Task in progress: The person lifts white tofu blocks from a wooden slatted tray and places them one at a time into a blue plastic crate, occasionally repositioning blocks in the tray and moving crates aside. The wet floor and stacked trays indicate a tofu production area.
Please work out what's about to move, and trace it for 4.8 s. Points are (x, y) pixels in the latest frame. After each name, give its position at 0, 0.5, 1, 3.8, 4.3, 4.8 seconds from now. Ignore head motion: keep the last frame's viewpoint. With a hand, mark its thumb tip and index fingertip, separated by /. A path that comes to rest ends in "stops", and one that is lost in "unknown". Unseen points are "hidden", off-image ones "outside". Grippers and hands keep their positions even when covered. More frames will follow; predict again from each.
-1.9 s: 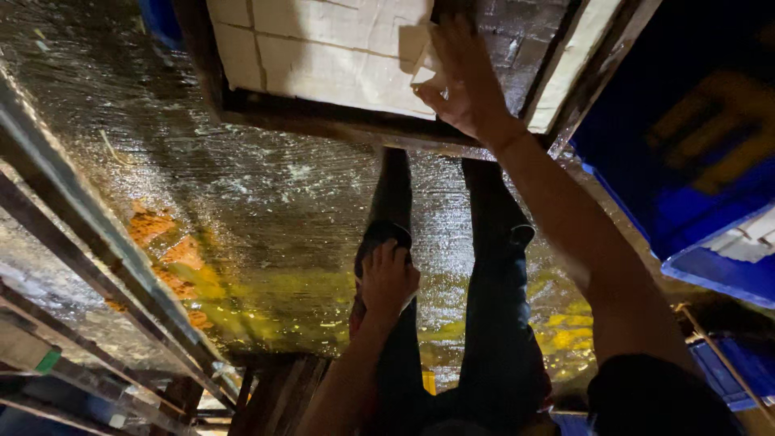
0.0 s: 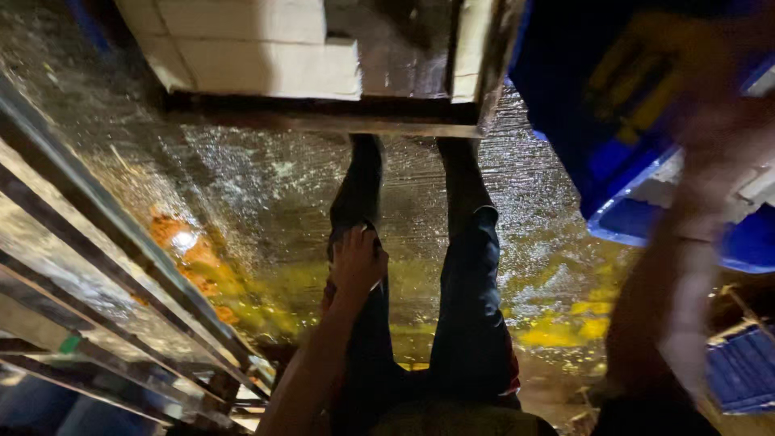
white tofu blocks: (340, 70) (339, 74) (358, 85) hidden hidden hidden
left hand: (378, 248)/(371, 236) (375, 249)/(368, 236) (373, 250)/(366, 236) (355, 212)/(346, 191) stops

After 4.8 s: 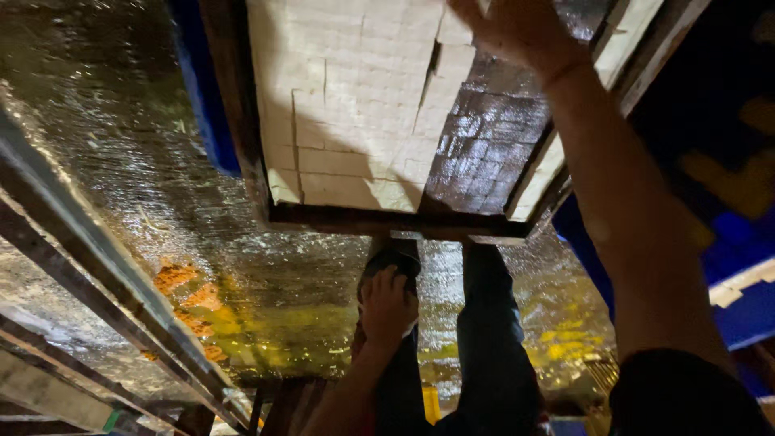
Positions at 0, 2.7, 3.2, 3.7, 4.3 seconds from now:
white tofu blocks: (446, 82) (446, 82) (446, 82) (435, 77) (430, 89)
left hand: (409, 294)/(402, 275) (409, 312)/(402, 300) (408, 311)/(402, 298) (409, 314)/(402, 298) (402, 309)/(397, 296)

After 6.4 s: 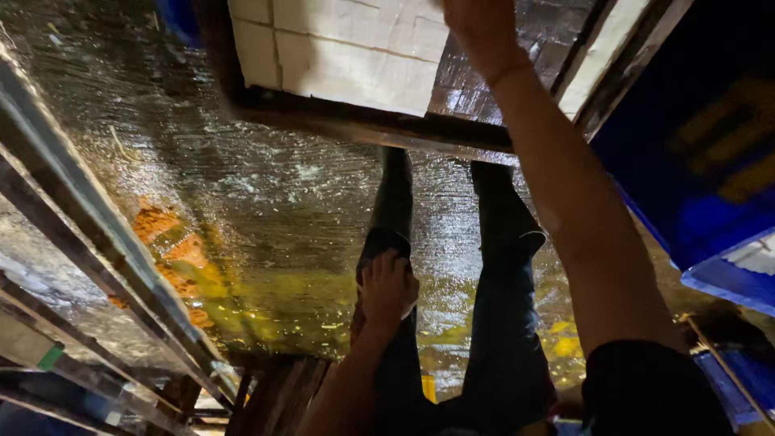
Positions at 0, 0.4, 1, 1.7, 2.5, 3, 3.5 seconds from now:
white tofu blocks: (427, 33) (423, 23) (415, 48) (720, 157) hidden hidden hidden

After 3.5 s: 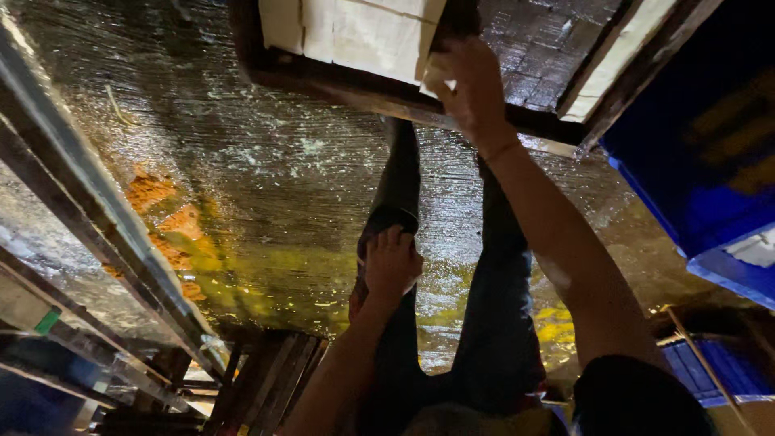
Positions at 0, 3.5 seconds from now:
left hand: (414, 249)/(409, 238) (412, 205)/(401, 179)
right hand: (420, 81)/(432, 55) outside

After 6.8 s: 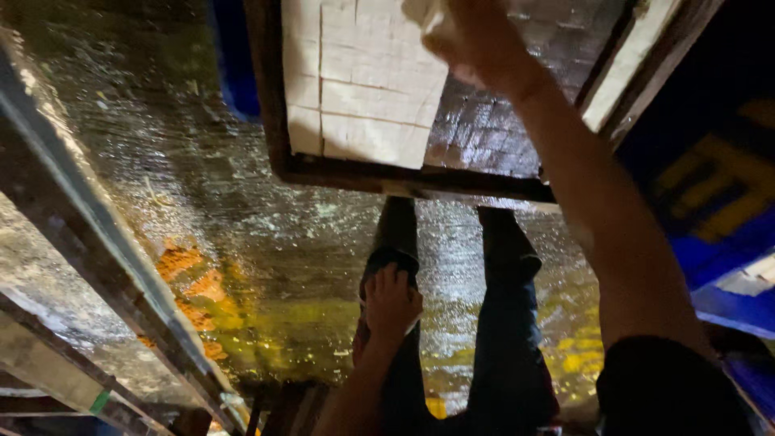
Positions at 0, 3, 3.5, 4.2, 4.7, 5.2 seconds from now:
white tofu blocks: (421, 97) (419, 83) (407, 107) (654, 214) hidden hidden
left hand: (411, 289)/(403, 273) (412, 301)/(405, 289) (412, 302)/(406, 292) (411, 298)/(405, 283) stops
right hand: (428, 39)/outside (415, 98)/(420, 59) (413, 140)/(414, 91) (669, 256)/(704, 199) unknown

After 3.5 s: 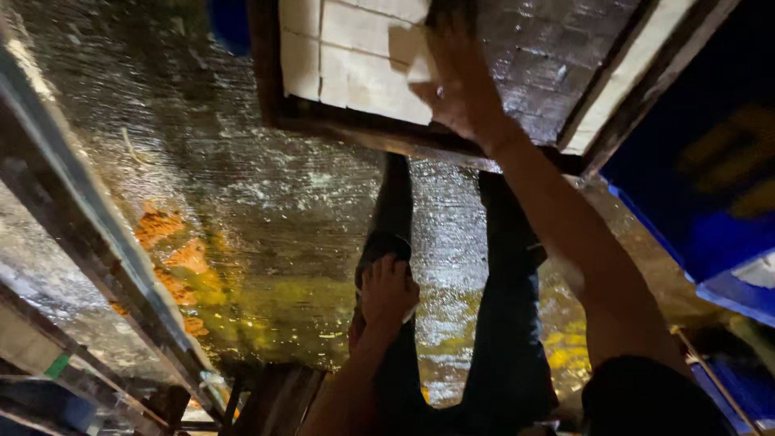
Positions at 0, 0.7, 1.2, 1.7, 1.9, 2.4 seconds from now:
white tofu blocks: (418, 55) (770, 185) hidden hidden hidden hidden
white tofu blocks: (412, 104) (412, 104) (412, 104) (412, 104) (412, 104) (426, 98)
right hand: (422, 93)/(428, 32) (720, 222)/(772, 153) unknown

